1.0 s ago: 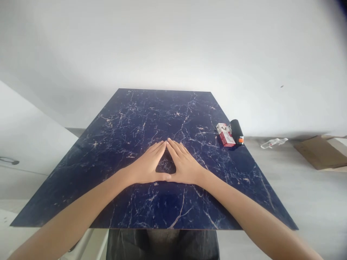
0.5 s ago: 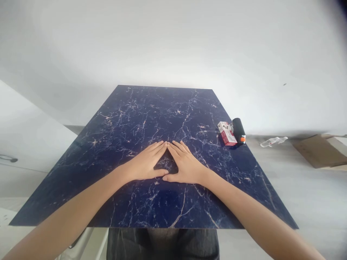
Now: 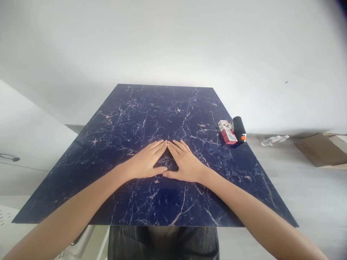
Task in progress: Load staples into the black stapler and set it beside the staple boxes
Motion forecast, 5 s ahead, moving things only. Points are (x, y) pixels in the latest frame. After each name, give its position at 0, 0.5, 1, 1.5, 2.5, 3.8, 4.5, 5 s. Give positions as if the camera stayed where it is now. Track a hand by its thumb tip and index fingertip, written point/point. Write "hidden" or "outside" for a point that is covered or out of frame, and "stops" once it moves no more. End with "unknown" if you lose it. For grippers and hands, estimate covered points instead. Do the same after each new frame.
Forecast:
black stapler: (240, 130) (240, 130) (240, 130) (240, 130) (240, 130) (121, 130) (117, 128) (116, 129)
red and white staple box: (230, 136) (230, 136) (230, 136) (230, 136) hidden (111, 132) hidden hidden
small white box with black picture: (224, 125) (224, 125) (224, 125) (224, 125) (224, 125) (120, 123) (118, 121) (118, 121)
right hand: (163, 176)/(166, 144) (164, 175)/(166, 144) (164, 175)/(166, 144) (164, 175)/(165, 143) (223, 122)/(235, 109) (131, 112)/(130, 120) (144, 126)/(135, 126) (145, 118)/(145, 117)

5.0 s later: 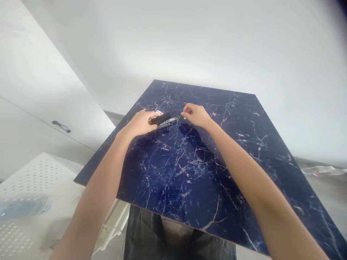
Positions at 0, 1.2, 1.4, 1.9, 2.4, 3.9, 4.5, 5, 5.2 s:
red and white staple box: hidden hidden hidden (153, 111) (171, 132) stops
small white box with black picture: (158, 113) (204, 148) stops
left hand: (155, 126)/(159, 121) (154, 128)/(156, 123) (150, 122)/(154, 118) (156, 117)/(154, 109) (159, 124)/(162, 114) (205, 176)/(206, 152) (204, 172)/(206, 152) stops
right hand: (182, 115)/(182, 114) (171, 125)/(169, 120) (176, 122)/(175, 116) (177, 134)/(175, 131) (209, 158)/(205, 154) (200, 183)/(204, 147) (200, 180)/(203, 148) unknown

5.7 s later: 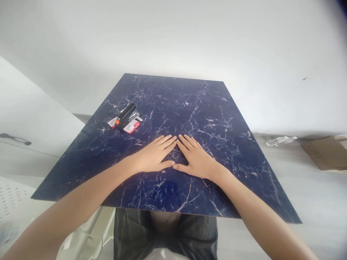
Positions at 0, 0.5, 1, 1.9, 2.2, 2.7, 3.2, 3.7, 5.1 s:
black stapler: (126, 116) (126, 116) (128, 113) (169, 148) stops
red and white staple box: (113, 122) (113, 122) (126, 128) (159, 142) stops
silver strip of staples: (139, 119) (139, 119) (139, 119) (139, 119) (139, 119) (139, 119) (139, 119) (181, 163) (188, 146)
right hand: (174, 167)/(175, 139) (174, 167)/(175, 140) (173, 167)/(175, 141) (184, 152)/(181, 148) (182, 151)/(182, 150) (183, 151)/(182, 150) (199, 150)/(195, 151) (188, 163)/(184, 166) (194, 147)/(191, 150)

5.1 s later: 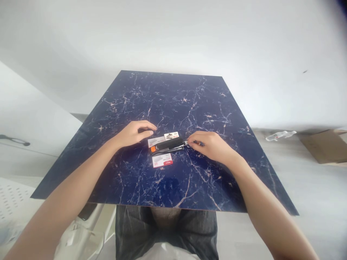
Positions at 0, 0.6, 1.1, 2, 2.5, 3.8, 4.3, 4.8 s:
black stapler: (167, 146) (167, 146) (167, 146) (167, 146) (167, 146) (169, 142) (177, 136) (178, 138)
red and white staple box: (162, 160) (162, 160) (162, 160) (162, 160) (162, 160) (162, 160) (164, 161) (166, 149)
left hand: (153, 133)/(157, 131) (153, 133)/(157, 131) (153, 133)/(157, 131) (154, 134)/(157, 132) (156, 158)/(159, 151) (160, 153)/(159, 149) (165, 168)/(177, 142) (170, 155)/(172, 145)
right hand: (192, 143)/(189, 147) (189, 144)/(184, 142) (191, 140)/(186, 139) (191, 144)/(187, 145) (198, 140)/(197, 141) (184, 146)/(185, 142) (177, 147)/(182, 125) (176, 149)/(182, 125)

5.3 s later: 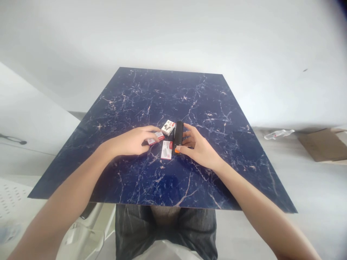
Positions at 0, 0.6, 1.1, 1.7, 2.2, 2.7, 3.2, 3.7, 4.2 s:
black stapler: (178, 136) (178, 136) (178, 135) (179, 138) (179, 138) (179, 138) (178, 138) (183, 135) (230, 115)
red and white staple box: (167, 150) (167, 150) (167, 150) (167, 150) (167, 150) (167, 150) (167, 150) (174, 155) (222, 131)
red and white staple box: (156, 138) (154, 141) (164, 148) (168, 149) (168, 148) (168, 149) (168, 149) (173, 145) (220, 125)
small white box with black picture: (169, 128) (169, 128) (169, 128) (169, 128) (169, 128) (169, 132) (169, 132) (173, 130) (220, 116)
left hand: (150, 145)/(160, 144) (153, 151)/(165, 135) (163, 161)/(173, 143) (169, 158)/(174, 140) (171, 154)/(173, 139) (167, 141)/(171, 134) (163, 163)/(171, 135) (169, 158)/(175, 134) (218, 136)/(221, 112)
right hand: (177, 149)/(181, 124) (177, 149)/(181, 124) (176, 148)/(182, 124) (177, 152)/(181, 126) (178, 152)/(181, 126) (177, 150)/(180, 126) (178, 150)/(180, 126) (182, 148)/(182, 125) (227, 124)/(232, 109)

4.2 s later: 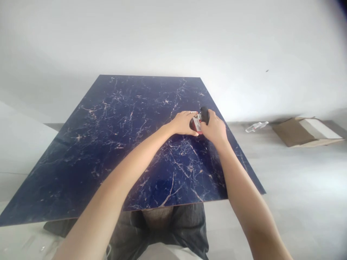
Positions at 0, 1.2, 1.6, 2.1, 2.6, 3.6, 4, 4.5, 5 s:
black stapler: (205, 116) (219, 118) (219, 118) (219, 118) (219, 118) (219, 118) (219, 118) (219, 118) (221, 115)
red and white staple box: (198, 131) (212, 131) stops
red and white staple box: (198, 126) (211, 125) stops
small white box with black picture: (197, 118) (206, 115) stops
left hand: (197, 136)/(198, 114) (158, 146)/(160, 133) (159, 153)/(161, 137) stops
right hand: (203, 124)/(207, 111) (164, 145)/(159, 134) (161, 156)/(158, 138) (158, 158)/(159, 137) (159, 158)/(158, 138) (160, 156)/(159, 138) (160, 156)/(159, 138) (173, 137)/(172, 125) (216, 118)/(222, 116)

